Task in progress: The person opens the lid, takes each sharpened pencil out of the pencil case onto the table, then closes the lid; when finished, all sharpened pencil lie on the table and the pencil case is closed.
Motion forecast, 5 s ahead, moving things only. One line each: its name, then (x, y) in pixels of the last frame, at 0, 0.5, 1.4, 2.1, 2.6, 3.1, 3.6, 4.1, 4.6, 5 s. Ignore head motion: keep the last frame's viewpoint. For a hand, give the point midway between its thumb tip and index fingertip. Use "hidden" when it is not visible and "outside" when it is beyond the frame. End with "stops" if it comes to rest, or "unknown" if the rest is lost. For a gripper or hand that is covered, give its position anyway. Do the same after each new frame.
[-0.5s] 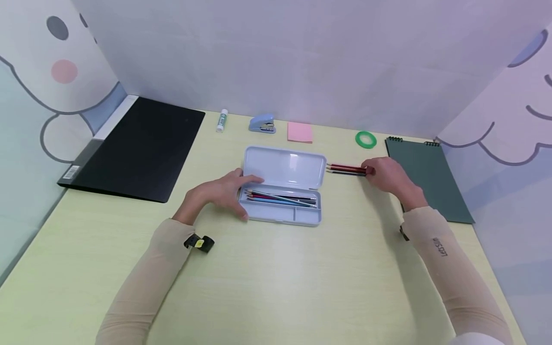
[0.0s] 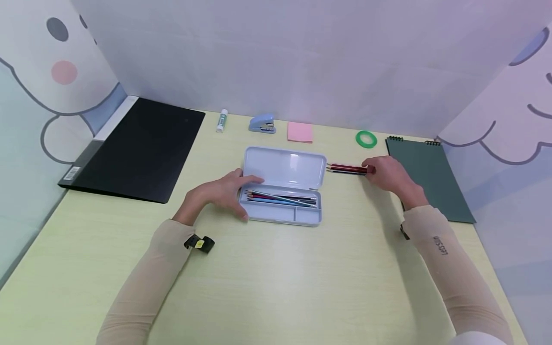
right hand: (368, 171) (368, 171) (370, 170) (351, 171) (325, 180) (299, 196) (287, 199) (284, 197) stops

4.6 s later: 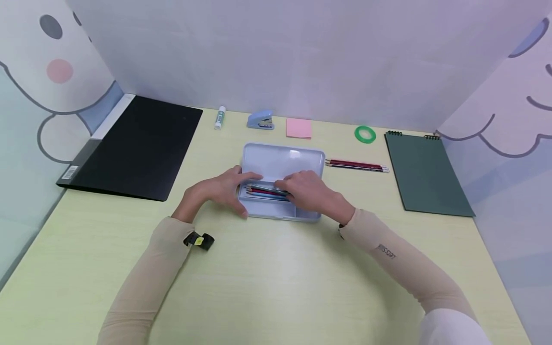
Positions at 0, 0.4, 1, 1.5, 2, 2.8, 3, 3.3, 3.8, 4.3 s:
teal striped pencil: (278, 193) (278, 191) (278, 190) (278, 191) (280, 191) (288, 191) (296, 190) (302, 191) (307, 192) (320, 188)
right hand: (280, 193) (278, 193) (277, 194) (277, 192) (277, 192) (287, 188) (290, 189) (296, 191) (302, 192) (317, 187)

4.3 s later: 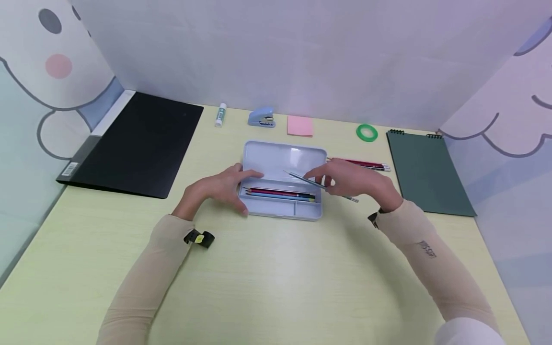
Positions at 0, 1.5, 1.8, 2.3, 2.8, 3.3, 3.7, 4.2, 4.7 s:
teal striped pencil: (322, 187) (361, 180) (358, 177) (356, 176) (357, 174) (357, 173) (357, 171) (357, 168) (362, 169)
right hand: (318, 186) (363, 180) (361, 177) (359, 176) (362, 174) (366, 173) (370, 170) stops

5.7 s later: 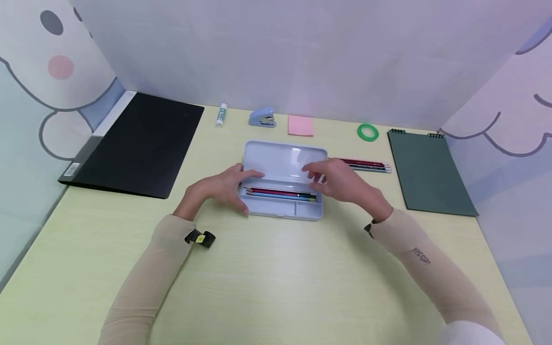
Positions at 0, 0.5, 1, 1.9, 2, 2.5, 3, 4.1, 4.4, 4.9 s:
red pencil with dark end: (282, 193) (282, 193) (281, 191) (281, 192) (282, 191) (294, 186) (316, 182) (360, 177) stops
right hand: (307, 183) (287, 193) (281, 192) (278, 193) (279, 192) (296, 190) (321, 189) (368, 182) (367, 177) (366, 173)

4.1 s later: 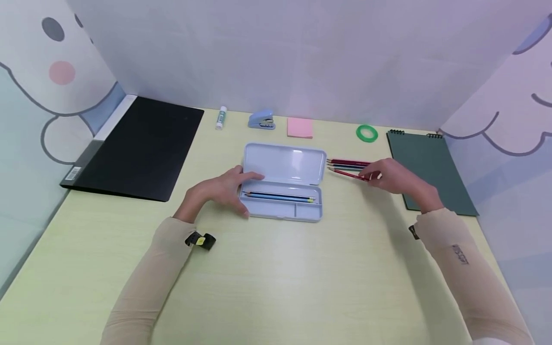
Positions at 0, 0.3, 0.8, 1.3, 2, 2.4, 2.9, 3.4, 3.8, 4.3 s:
right hand: (367, 182) (367, 178) (366, 174) (368, 171) (339, 170) (299, 193) (284, 194) stops

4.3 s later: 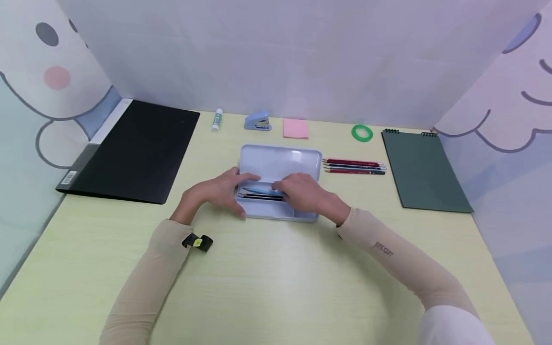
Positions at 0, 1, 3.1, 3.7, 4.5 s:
light blue pencil: (276, 193) (289, 186) (356, 179) stops
right hand: (277, 195) (294, 191) (364, 182) (367, 177) (360, 169)

